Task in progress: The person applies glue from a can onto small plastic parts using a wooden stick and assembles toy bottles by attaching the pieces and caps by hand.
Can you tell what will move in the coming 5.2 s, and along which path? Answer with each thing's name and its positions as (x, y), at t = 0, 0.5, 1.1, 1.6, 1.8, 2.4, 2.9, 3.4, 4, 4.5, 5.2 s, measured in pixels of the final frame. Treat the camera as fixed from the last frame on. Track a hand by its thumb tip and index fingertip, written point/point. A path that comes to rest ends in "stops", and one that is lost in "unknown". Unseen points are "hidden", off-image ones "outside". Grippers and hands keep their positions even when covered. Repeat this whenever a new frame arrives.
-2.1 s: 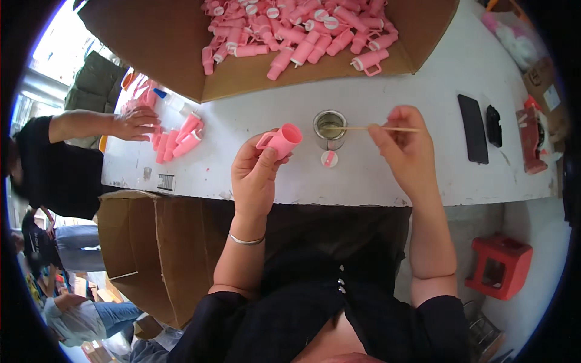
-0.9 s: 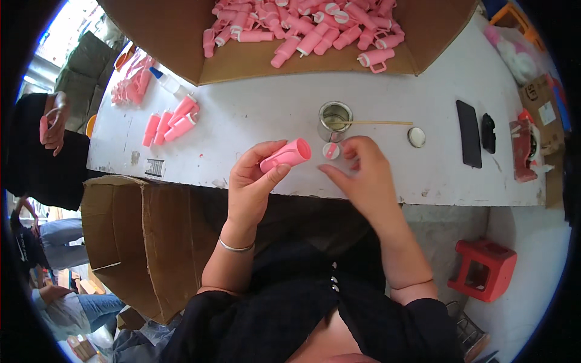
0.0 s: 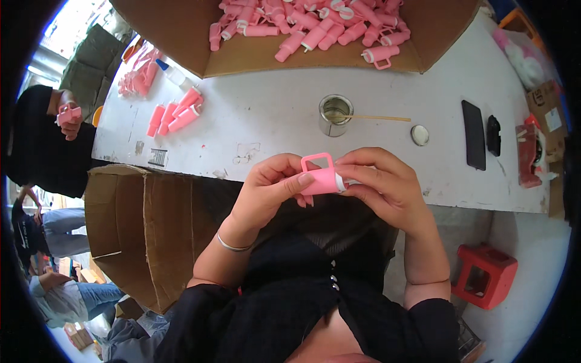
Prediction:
pink toy bottle with handle: (318, 181) (326, 187) (330, 189) (329, 186) (328, 188) (311, 187) (311, 194) (311, 196) (312, 193) (312, 189) (316, 182)
white bottle cap with straw: (340, 181) (356, 181) (356, 187) (356, 184) (353, 185) (328, 183) (330, 192) (330, 195) (330, 193) (331, 189) (332, 183)
small pink plastic tab: hidden hidden hidden hidden hidden (333, 182) (333, 192) (334, 196) (333, 193) (335, 190) (336, 184)
left hand: (306, 175)/(312, 171) (325, 195)/(321, 177) (328, 197)/(330, 182) (326, 197)/(324, 177) (325, 199)/(325, 181) (328, 204)/(324, 166) (328, 208)/(331, 165) (327, 207)/(332, 162) (326, 204)/(332, 156) (326, 199)/(334, 153) (332, 190)/(350, 145)
right hand: (351, 191)/(342, 169) (350, 201)/(354, 169) (352, 203)/(357, 174) (349, 199)/(354, 169) (348, 199)/(351, 169) (339, 194)/(335, 167) (344, 207)/(337, 185) (345, 209)/(340, 187) (339, 209)/(342, 186) (342, 207)/(341, 184) (340, 201)/(343, 180)

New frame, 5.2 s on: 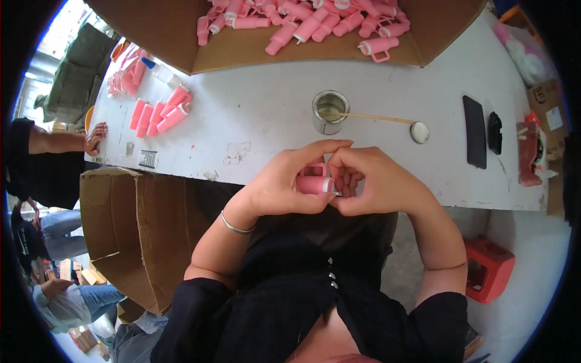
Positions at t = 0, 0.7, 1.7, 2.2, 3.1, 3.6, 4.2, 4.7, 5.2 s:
pink toy bottle with handle: (310, 184) (307, 175) (306, 176) (297, 178) (275, 177) (271, 162) (279, 144) (283, 144) (284, 145)
white bottle cap with straw: (328, 185) (321, 173) (322, 170) (309, 168) (269, 155) (261, 141) (268, 123) stops
small pink plastic tab: (331, 185) hidden hidden (335, 157) (313, 165) (304, 144) (311, 124) stops
wooden stick: (372, 117) (372, 117) (372, 117) (372, 117) (372, 117) (369, 112) (388, 124) (386, 126) (384, 136)
left hand: (328, 193)/(346, 144) (323, 186)/(336, 156) (321, 184)/(336, 153) (319, 176)/(314, 151) (302, 170)/(293, 155) (293, 150)/(282, 136) (298, 130)/(288, 119) stops
right hand: (336, 204)/(339, 181) (336, 194)/(331, 173) (336, 186)/(331, 168) (342, 170)/(343, 157) (347, 152)/(344, 145) (356, 109)/(356, 108) (402, 122)/(388, 119) (413, 127)/(395, 123) (398, 143)/(390, 131)

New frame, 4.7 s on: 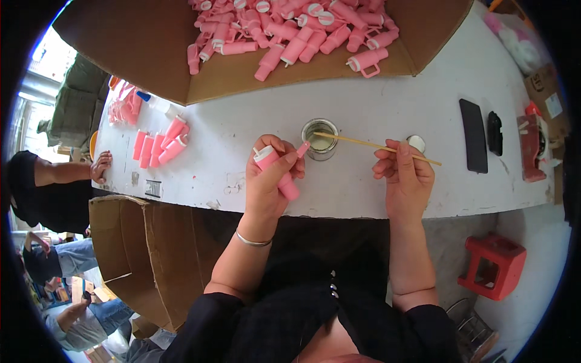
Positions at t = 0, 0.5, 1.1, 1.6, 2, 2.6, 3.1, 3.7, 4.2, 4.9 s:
wooden stick: (378, 147) (376, 158) (374, 166) (378, 156) (362, 189) (359, 191) (357, 193) (361, 191) (362, 185) (358, 192)
right hand: (405, 145)/(387, 141) (390, 163)/(382, 152) (384, 175)/(381, 165) (402, 164)/(390, 154) (377, 202)/(373, 190) (371, 201)/(367, 190) stops

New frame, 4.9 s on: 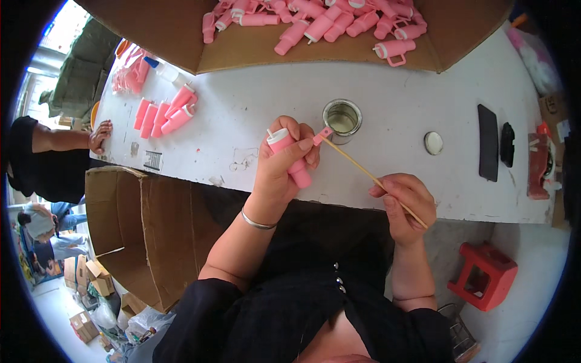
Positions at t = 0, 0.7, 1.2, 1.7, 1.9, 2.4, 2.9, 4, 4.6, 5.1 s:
pink toy bottle with handle: (290, 158) (290, 158) (290, 158) (289, 158) (289, 158) (286, 159) (289, 158) (282, 173) (314, 217) (315, 207)
white bottle cap with straw: (278, 136) (277, 136) (277, 136) (276, 136) (276, 136) (273, 136) (276, 135) (267, 153) (306, 188) (320, 197)
small pink plastic tab: (322, 135) (320, 136) (320, 136) (321, 135) (320, 135) (318, 135) (321, 135) (315, 147) (352, 196) (379, 203)
wooden stick: (376, 181) (379, 174) (378, 177) (371, 182) (371, 184) (366, 186) (372, 185) (384, 118) stops
left hand: (307, 143)/(295, 136) (306, 143)/(294, 136) (306, 143)/(294, 137) (306, 143)/(294, 137) (306, 143)/(293, 136) (307, 143)/(295, 137) (305, 143)/(294, 136) (303, 157)/(288, 150) (331, 204)/(323, 191) (341, 213)/(321, 181)
right hand: (387, 194)/(385, 181) (392, 192)/(388, 177) (388, 194)/(387, 182) (383, 196)/(381, 183) (382, 200)/(380, 187) (381, 197)/(378, 189) (379, 197)/(379, 189) (372, 133)/(379, 129) (338, 209)/(356, 180) (371, 215)/(380, 184)

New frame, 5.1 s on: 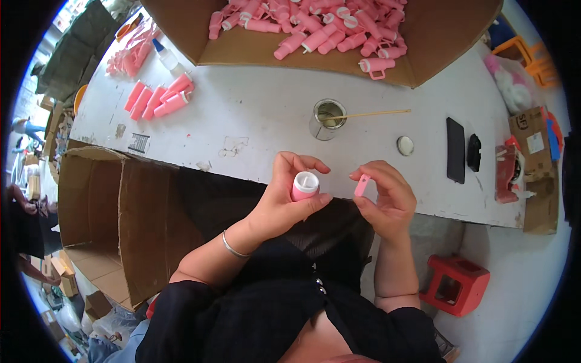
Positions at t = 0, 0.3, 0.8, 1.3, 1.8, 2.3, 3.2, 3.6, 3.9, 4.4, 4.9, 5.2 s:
pink toy bottle with handle: (302, 191) (297, 190) (294, 202) (295, 205) (296, 199) (303, 200) (319, 198) (313, 205) (311, 213) stops
white bottle cap with straw: (307, 181) (310, 181) (316, 197) (317, 199) (319, 198) (316, 199) (322, 197) (315, 196) (311, 196) (320, 196) stops
small pink plastic tab: (362, 185) (343, 189) (333, 193) (329, 197) (324, 197) (319, 200) (322, 198) (315, 196) (312, 195) (320, 195) stops
left hand: (326, 197)/(309, 168) (315, 202)/(313, 172) (314, 214)/(303, 189) (315, 215)/(305, 193) (310, 212)/(311, 186) (308, 212)/(312, 174) (310, 205)/(319, 159) (309, 208)/(325, 178) (304, 197)/(322, 188) (309, 187)/(333, 197) (316, 187)/(333, 194) (314, 194)/(332, 188)
right hand: (354, 197)/(364, 167) (345, 201)/(344, 172) (345, 206)/(332, 179) (342, 209)/(330, 183) (339, 207)/(341, 195) (340, 217)/(329, 186) (335, 212)/(336, 176) (346, 205)/(348, 187) (340, 203)/(335, 191) (344, 201)/(329, 180) (368, 191)/(342, 163) (368, 179)/(355, 188)

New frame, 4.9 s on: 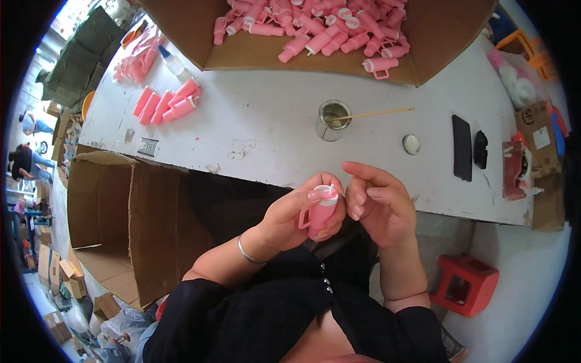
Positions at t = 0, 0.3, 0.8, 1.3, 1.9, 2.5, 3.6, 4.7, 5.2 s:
pink toy bottle with handle: (320, 215) (321, 212) (322, 204) (305, 200) (180, 126) stops
white bottle cap with straw: (327, 194) (327, 193) (337, 200) (314, 193) (189, 118) stops
small pink plastic tab: (328, 193) (326, 193) (340, 200) (315, 192) hidden hidden hidden hidden hidden
pink toy bottle with handle: (294, 48) (294, 48) (294, 48) (294, 48) (294, 48) (294, 48) (302, 184) (290, 213) (270, 146)
white bottle cap with straw: hidden hidden hidden hidden hidden hidden (318, 182) (323, 197) (340, 154)
left hand: (321, 187)/(339, 194) (320, 194)/(338, 187) (342, 220)/(336, 191) (312, 193)/(320, 183) (196, 126)/(178, 113) (281, 63)/(278, 47) (314, 199)/(315, 163) (296, 187)/(310, 213) (291, 158)/(283, 142)
right hand: (373, 190)/(347, 163) (374, 178)/(361, 187) (353, 196)/(368, 169) (396, 165)/(391, 177) (397, 147)/(387, 147) (401, 159)/(394, 185) (322, 194)/(326, 165) (337, 206)/(333, 182) (359, 158)/(362, 135)

